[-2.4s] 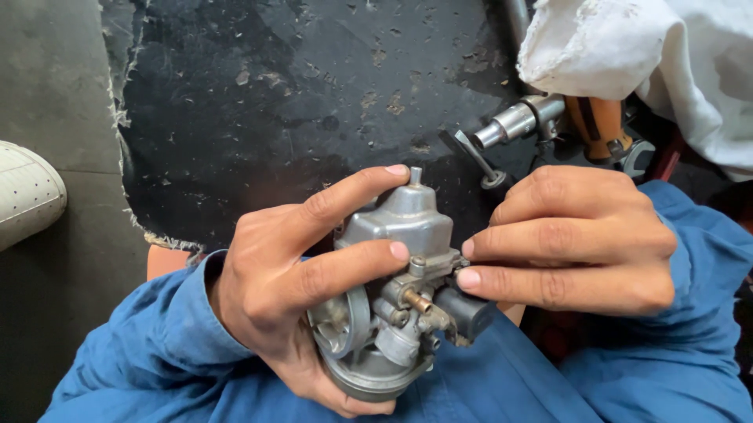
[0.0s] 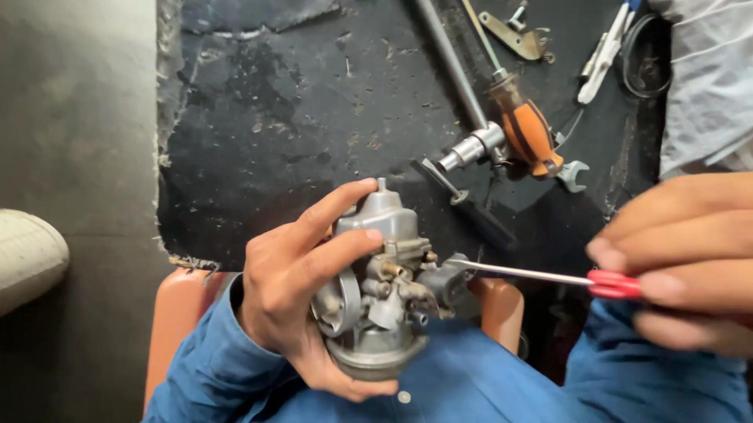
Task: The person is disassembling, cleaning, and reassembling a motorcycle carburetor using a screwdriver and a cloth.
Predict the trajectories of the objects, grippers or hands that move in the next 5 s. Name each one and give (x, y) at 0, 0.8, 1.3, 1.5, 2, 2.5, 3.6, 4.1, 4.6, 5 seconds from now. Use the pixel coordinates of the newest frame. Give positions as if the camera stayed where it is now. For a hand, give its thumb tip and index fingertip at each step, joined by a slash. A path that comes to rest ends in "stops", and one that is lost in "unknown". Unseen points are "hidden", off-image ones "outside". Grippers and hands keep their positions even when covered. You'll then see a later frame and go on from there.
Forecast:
silver metal carburetor: (379, 288) (377, 275) (380, 274) stops
red-handled screwdriver: (594, 283) (562, 270) (566, 280) (562, 265) (556, 281) (550, 258) (565, 263) (556, 276) (567, 278) (565, 269)
left hand: (392, 378)/(372, 225) (400, 372)/(373, 222) stops
right hand: (619, 305)/(635, 279) (609, 307)/(609, 263) (602, 321)/(600, 280) (579, 304)/(593, 271) (649, 334)/(651, 311) (586, 297)/(564, 262) (614, 303)/(583, 276) (595, 310)/(560, 300) (625, 320)/(577, 296) (606, 311)/(570, 282)

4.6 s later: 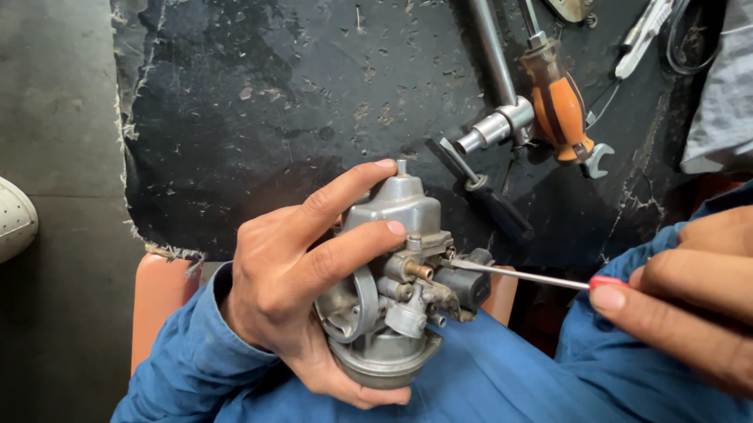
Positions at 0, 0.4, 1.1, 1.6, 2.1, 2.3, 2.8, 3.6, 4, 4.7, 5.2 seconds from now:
red-handled screwdriver: (592, 286) (593, 279) (587, 300) (591, 281) (590, 279) (591, 286) (589, 284) (585, 289) (584, 303) (576, 279) (587, 286)
right hand: (650, 334)/(604, 310) (633, 325)/(602, 298) (609, 330)/(594, 331) (623, 341)/(594, 310) (618, 311)/(621, 280) (648, 352)/(632, 304) (656, 331)/(673, 270) (629, 341)/(646, 284) (610, 342)/(631, 320) (612, 328)/(637, 257) (602, 323)/(633, 283)

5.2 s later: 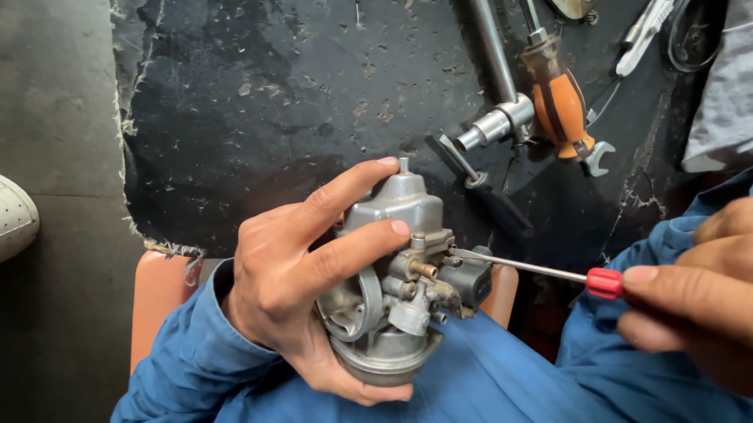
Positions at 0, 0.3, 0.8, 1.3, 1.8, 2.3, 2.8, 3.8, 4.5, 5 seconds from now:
silver metal carburetor: (397, 280) (392, 281) (373, 281) (349, 278) (358, 294) (351, 292) (357, 294) (362, 292) (365, 289) (359, 292)
red-handled screwdriver: (593, 281) (593, 205) (593, 69) hidden hidden hidden hidden hidden hidden hidden
black-handled screwdriver: (482, 189) (482, 189) (482, 189) (522, 280) (479, 258) (471, 257) (470, 261) (460, 276) (472, 271) (469, 266)
left hand: (409, 380)/(398, 217) (401, 380)/(391, 219) (387, 368)/(359, 218) (377, 348)/(336, 239) (398, 371)/(336, 266) (394, 370)/(332, 267) (396, 376)/(339, 269) (398, 376)/(348, 269) (401, 374)/(348, 261) (394, 379)/(347, 267)

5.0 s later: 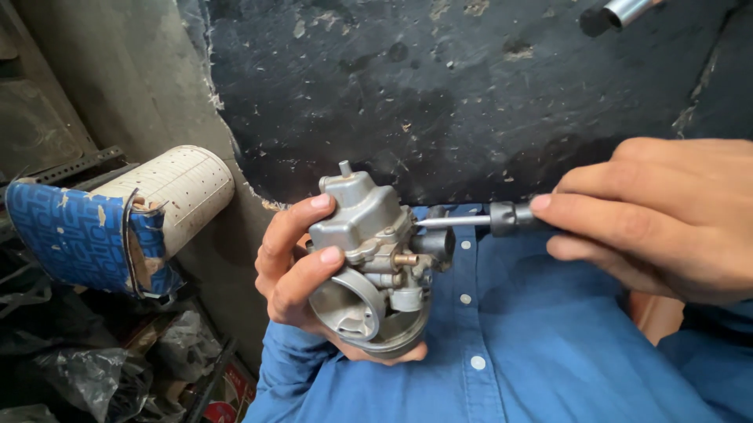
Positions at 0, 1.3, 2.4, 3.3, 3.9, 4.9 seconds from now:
black-handled screwdriver: (516, 217) (507, 221) (498, 208) (504, 218) (498, 221) (494, 228)
left hand: (432, 340)/(330, 249) (428, 340)/(318, 253) (425, 342)/(324, 252) (432, 332)/(344, 263) (422, 335)/(329, 265) (432, 351)/(335, 273)
right hand: (556, 241)/(541, 206) (561, 229)/(534, 230) (593, 237)/(518, 191) (540, 221)/(509, 195) (502, 245)/(484, 205) (496, 252)/(490, 209)

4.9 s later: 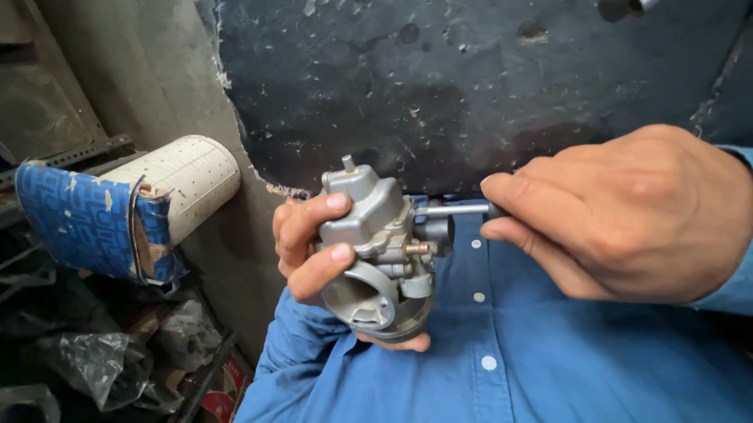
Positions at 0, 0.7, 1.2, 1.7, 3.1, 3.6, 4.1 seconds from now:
silver metal carburetor: (375, 250) (369, 254) (357, 250) (332, 293) (351, 243) (317, 223) (415, 131)
black-handled screwdriver: (504, 209) (496, 203) (486, 186) (610, 115) (575, 125) (635, 101) (668, 181)
left hand: (436, 332)/(342, 247) (427, 330)/(325, 248) (417, 315)/(309, 231) outside/(254, 195) (424, 270)/(207, 235) (396, 255)/(188, 175) (447, 227)/(243, 68)
right hand: (505, 234)/(501, 190) (489, 233)/(488, 198) (465, 220)/(468, 182) (612, 124)/(635, 95) (569, 135)/(604, 106) (621, 111)/(677, 93) (687, 286)/(733, 322)

